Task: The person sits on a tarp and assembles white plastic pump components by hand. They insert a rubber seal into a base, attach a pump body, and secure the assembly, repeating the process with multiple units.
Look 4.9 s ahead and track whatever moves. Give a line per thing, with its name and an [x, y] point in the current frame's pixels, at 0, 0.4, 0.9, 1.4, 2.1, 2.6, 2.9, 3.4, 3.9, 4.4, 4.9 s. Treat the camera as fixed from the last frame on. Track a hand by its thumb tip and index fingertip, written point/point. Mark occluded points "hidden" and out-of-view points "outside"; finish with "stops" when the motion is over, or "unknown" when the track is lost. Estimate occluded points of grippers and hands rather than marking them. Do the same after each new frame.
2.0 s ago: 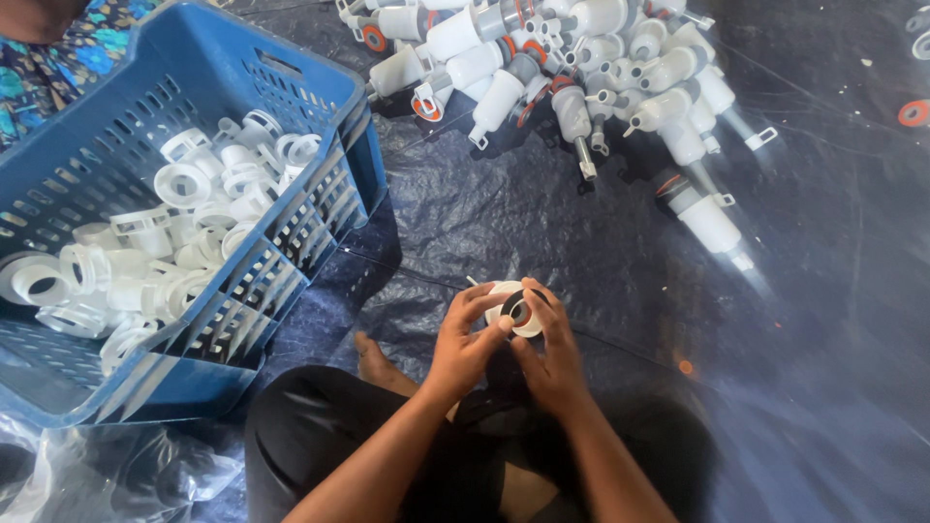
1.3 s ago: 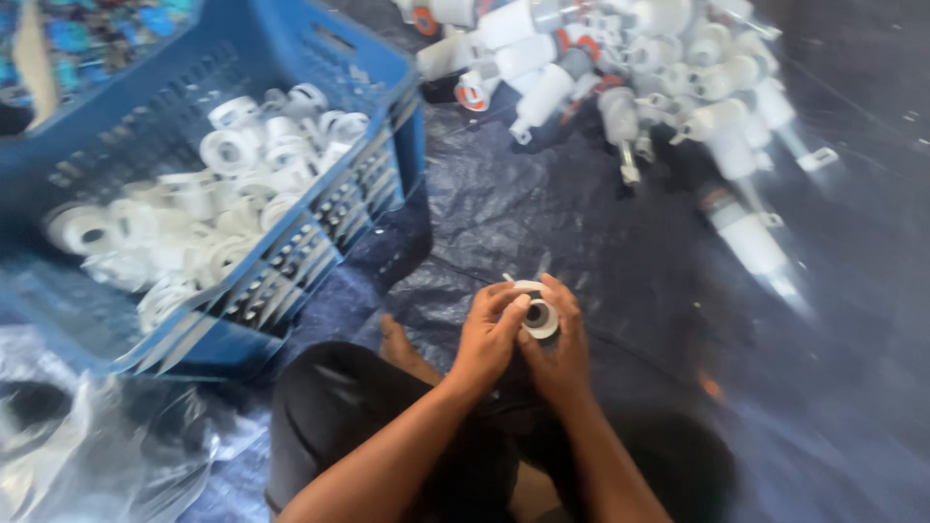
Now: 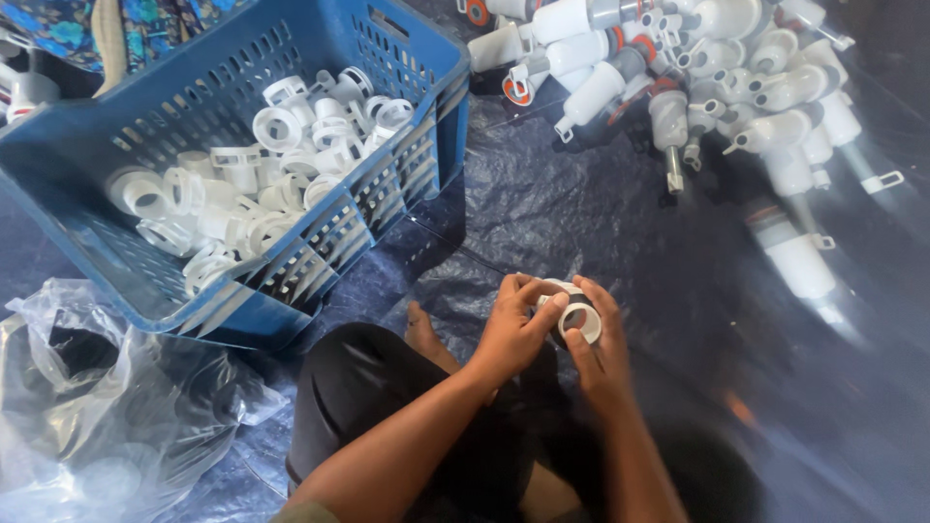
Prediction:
white plastic pump assembly: [568, 309] [580, 302] [577, 288] [574, 290] [577, 320] [580, 323] [585, 314] [573, 306] [558, 321] [148, 336] outside
left hand: [563, 302]/[563, 296] [561, 287]/[564, 271] [562, 288]/[577, 266] [551, 279]/[567, 264] [566, 298]/[570, 285] [564, 308]/[588, 293] [558, 313]/[589, 290] [555, 300]/[572, 276] [559, 298]/[560, 272] [126, 392]/[181, 340] outside
right hand: [575, 333]/[586, 286] [574, 316]/[584, 276] [560, 306]/[590, 262] [563, 307]/[581, 262] [599, 315]/[588, 295] [603, 308]/[591, 295] [608, 310]/[599, 287] [589, 319]/[587, 289] [585, 317]/[579, 298] [608, 313]/[612, 299] [555, 332]/[557, 319]

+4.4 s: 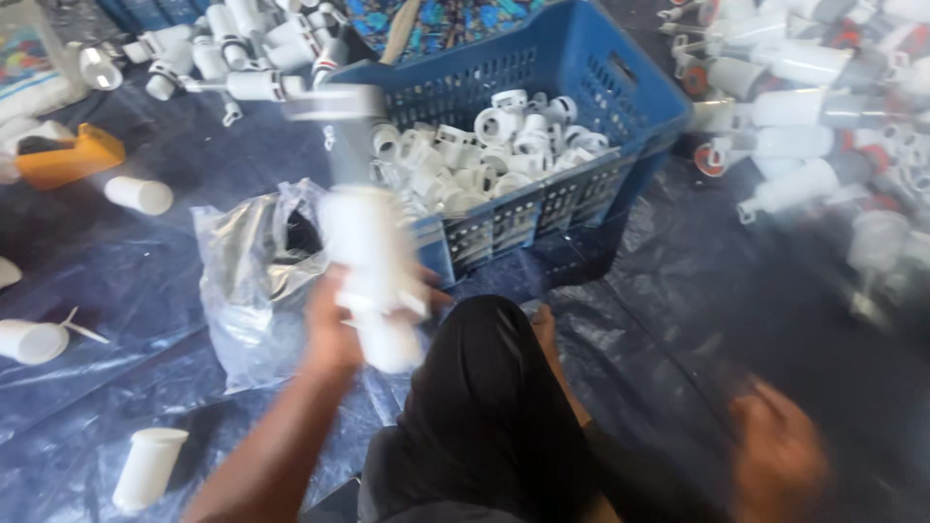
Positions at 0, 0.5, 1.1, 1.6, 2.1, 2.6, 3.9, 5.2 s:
white plastic pump assembly: [366, 247] [106, 201] hidden hidden hidden hidden hidden hidden
white and grey pump body with orange seal: [802, 185] [802, 185] [802, 185] [802, 185] [798, 189] [768, 318] [703, 318] [674, 332]
left hand: [342, 279]/[380, 260] [51, 219]/[81, 208] [241, 81]/[265, 105] [702, 283]/[698, 271] [729, 238]/[735, 217] [683, 315]/[691, 301] [675, 382]/[666, 354] [417, 194]/[424, 193]
right hand: [751, 396]/[758, 385] [671, 398]/[676, 387] [672, 398]/[676, 385] [769, 423]/[773, 402] [715, 410]/[713, 397] [796, 416]/[821, 423] [680, 376]/[688, 373] [667, 390]/[675, 374]

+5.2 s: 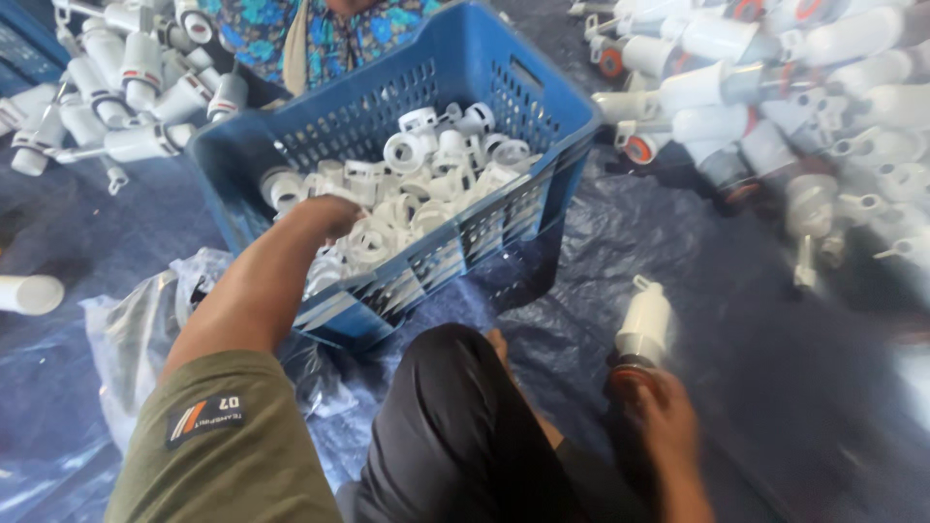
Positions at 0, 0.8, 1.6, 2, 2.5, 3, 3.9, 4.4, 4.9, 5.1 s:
white and grey pump body with orange seal: [642, 331] [596, 334] [689, 340] [698, 348] [681, 334] [657, 341] [665, 344] stops
white slotted plastic pump base: hidden hidden [717, 394] [710, 394] [682, 385] [657, 390] [644, 406] [651, 403] [643, 410] [641, 412]
left hand: [357, 222]/[365, 219] [362, 202]/[348, 191] [657, 393]/[663, 396] [666, 413]/[685, 402] [673, 368]/[672, 345] [655, 362]/[650, 350] [652, 385]/[657, 372] [656, 388]/[655, 364] [654, 391]/[653, 378] [656, 392]/[653, 377]
right hand: [645, 390]/[650, 372] [598, 376]/[591, 369] [719, 394]/[710, 376] [742, 391]/[722, 368] [717, 383]/[702, 361] [680, 382]/[676, 367] [652, 386]/[668, 374] [667, 394]/[673, 377] [658, 402]/[662, 384] [658, 403]/[660, 387]

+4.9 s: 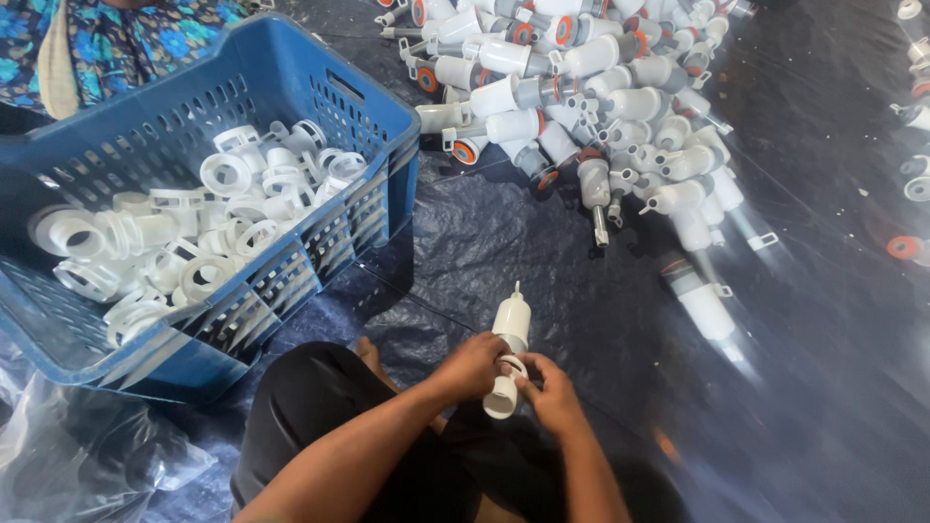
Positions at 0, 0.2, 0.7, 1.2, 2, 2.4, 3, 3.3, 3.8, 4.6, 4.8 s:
white and grey pump body with orange seal: [511, 324] [512, 326] [517, 314] [519, 314] [527, 317] [524, 307] [525, 311] stops
white slotted plastic pump base: [504, 388] [503, 390] [515, 368] [517, 365] [521, 381] [519, 356] [521, 375] [519, 369] [526, 381] [520, 378] [518, 378]
left hand: [509, 367]/[507, 356] [511, 368]/[507, 356] [513, 351]/[507, 336] [513, 346]/[510, 335] [513, 366]/[517, 346] [511, 350]/[512, 337] [516, 360]/[519, 343] [510, 354]/[513, 338] [521, 364]/[522, 351] [520, 357]/[517, 345] [516, 356]/[513, 347]
right hand: [515, 376]/[515, 359] [515, 377]/[514, 363] [530, 362]/[525, 348] [533, 356]/[528, 348] [536, 365]/[538, 342] [539, 350]/[539, 335] [535, 361]/[541, 342] [536, 360]/[539, 342] [538, 359]/[535, 347] stops

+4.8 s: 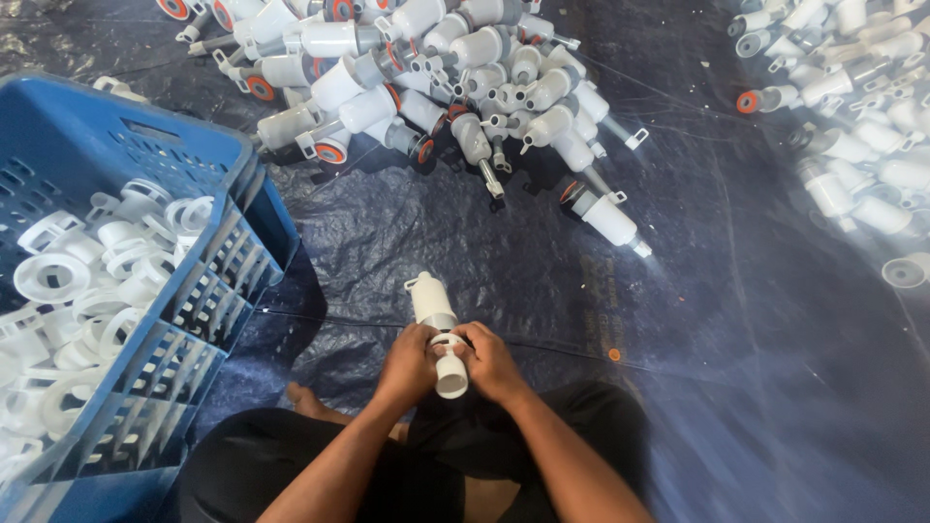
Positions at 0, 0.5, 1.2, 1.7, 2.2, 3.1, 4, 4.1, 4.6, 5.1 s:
left hand: [441, 346]/[437, 338] [448, 349]/[442, 337] [444, 349]/[435, 340] [461, 357]/[446, 347] [451, 354]/[440, 339] [455, 357]/[445, 340] [459, 355]/[450, 338] [462, 357]/[453, 340] [444, 352]/[443, 338] [450, 347]/[437, 330]

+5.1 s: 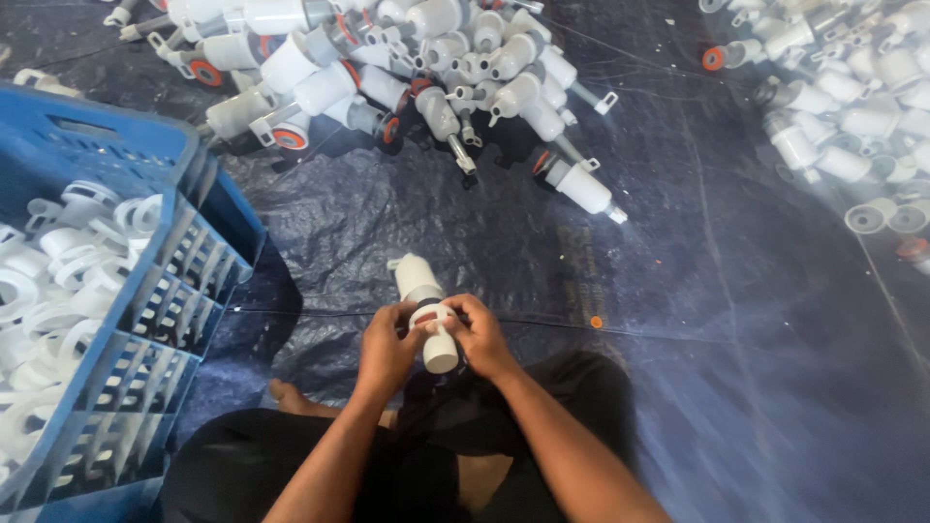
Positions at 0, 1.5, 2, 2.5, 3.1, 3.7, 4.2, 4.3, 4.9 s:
white and grey pump body with orange seal: [418, 282] [365, 274] [373, 298] [391, 299] [388, 291] [374, 259] [377, 264] [372, 266] [393, 259]
white slotted plastic pump base: [436, 340] [419, 353] [427, 346] [434, 339] [430, 336] [416, 310] [419, 307] [416, 308] [420, 318]
left hand: [430, 327]/[416, 310] [388, 316]/[366, 279] [409, 329]/[394, 293] [426, 330]/[412, 300] [425, 322]/[406, 288] [406, 290]/[373, 241] [415, 276]/[365, 259] [412, 274]/[363, 259] [413, 283]/[388, 243]
right hand: [442, 320]/[441, 309] [406, 373]/[406, 334] [401, 364]/[415, 319] [402, 350]/[428, 314] [407, 345]/[434, 323] [390, 326]/[410, 290] [398, 308]/[415, 292] [397, 310]/[413, 293] [404, 344]/[406, 331]

